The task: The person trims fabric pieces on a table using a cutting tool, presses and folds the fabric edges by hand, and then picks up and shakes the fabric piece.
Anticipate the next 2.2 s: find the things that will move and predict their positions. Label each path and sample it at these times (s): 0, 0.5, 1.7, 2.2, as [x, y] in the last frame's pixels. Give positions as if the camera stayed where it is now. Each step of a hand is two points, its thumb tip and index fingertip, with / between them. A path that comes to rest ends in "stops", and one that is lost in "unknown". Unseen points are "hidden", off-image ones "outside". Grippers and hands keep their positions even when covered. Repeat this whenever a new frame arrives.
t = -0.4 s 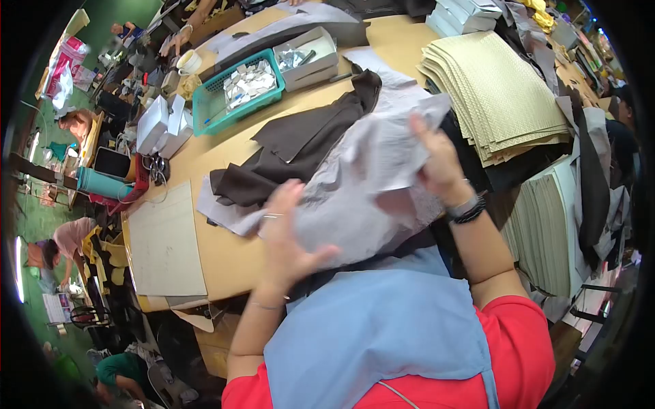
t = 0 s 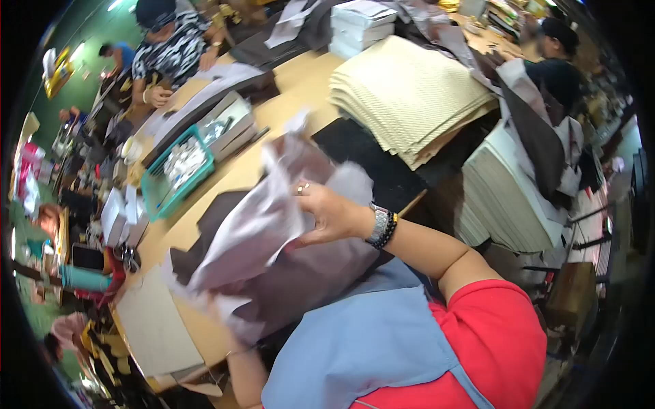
lilac and dark brown fabric piece: [268, 233] [239, 306] [129, 242] [200, 278]
left hand: [225, 274]/[225, 263] [151, 293]/[151, 289] [59, 302]/[56, 296] [162, 358]/[161, 349]
right hand: [291, 242]/[285, 217] [285, 242]/[264, 222] [198, 114]/[193, 113] [324, 194]/[312, 191]

